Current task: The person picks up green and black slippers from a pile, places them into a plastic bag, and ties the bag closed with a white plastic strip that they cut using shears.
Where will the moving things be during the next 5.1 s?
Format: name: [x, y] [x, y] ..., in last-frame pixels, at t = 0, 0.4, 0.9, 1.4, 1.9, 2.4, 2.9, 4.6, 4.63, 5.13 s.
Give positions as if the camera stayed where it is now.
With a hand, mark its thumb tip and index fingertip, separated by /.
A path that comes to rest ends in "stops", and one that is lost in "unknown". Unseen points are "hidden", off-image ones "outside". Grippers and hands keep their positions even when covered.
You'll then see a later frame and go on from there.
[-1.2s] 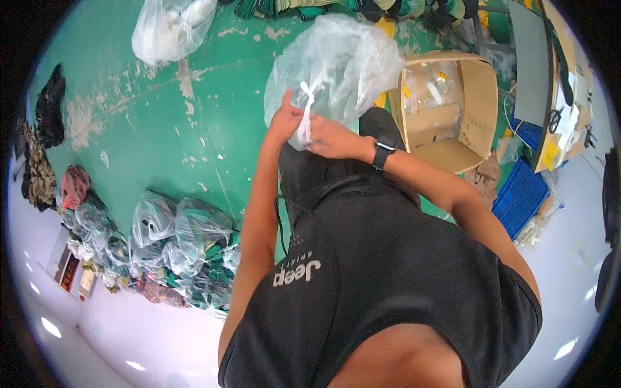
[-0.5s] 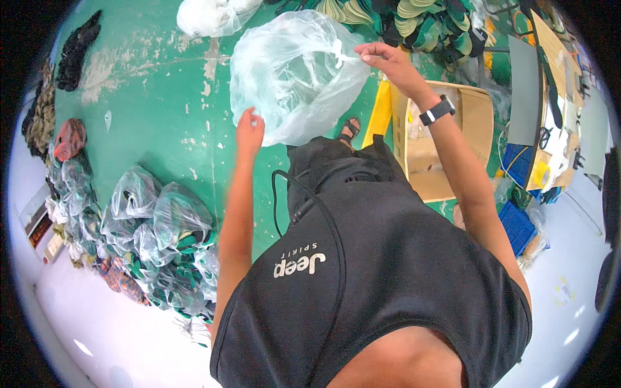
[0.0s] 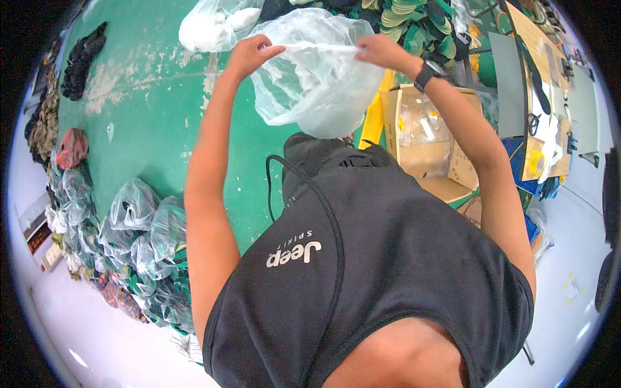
translucent plastic bag: [316, 74] [314, 65] [233, 40] [292, 108] [280, 74] [248, 47] [257, 50] [286, 65] [294, 67] [347, 56]
left hand: [279, 46]/[270, 47] [256, 24]/[251, 20] [271, 111]/[266, 115] [263, 92]/[262, 93] [234, 31]/[239, 30] [188, 16]/[199, 15] [192, 13]/[202, 5] [255, 38]/[259, 37] [269, 39]/[272, 40] [350, 39]/[350, 42]
right hand: [353, 59]/[357, 50] [324, 6]/[334, 5] [334, 90]/[333, 89] [307, 86]/[314, 79] [279, 22]/[285, 25] [269, 73]/[250, 75] [270, 0]/outside [276, 48]/[269, 27] [276, 44]/[272, 32] [391, 47]/[393, 42]

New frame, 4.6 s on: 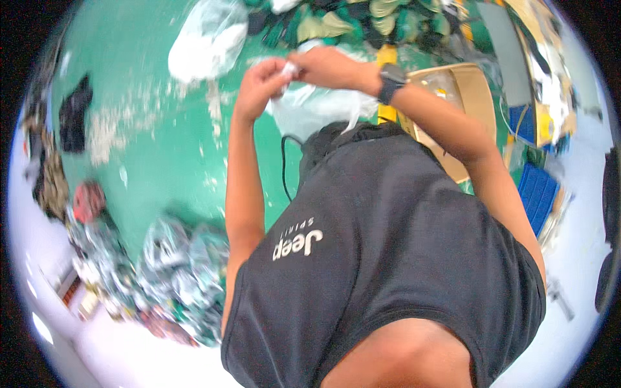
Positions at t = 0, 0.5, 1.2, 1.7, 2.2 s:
translucent plastic bag: [318, 97] [361, 71] [397, 51] [449, 31] [447, 20]
black-handled shears: [540, 89] [540, 89] [534, 80] [507, 45] [499, 40]
left hand: [286, 74]/[288, 73] [360, 52]/[359, 55] [371, 36]/[364, 34] outside [424, 14]/[416, 9]
right hand: [295, 77]/[286, 64] [399, 51]/[399, 45] [528, 84]/[533, 90] [474, 61]/[449, 44] [462, 50]/[432, 41]

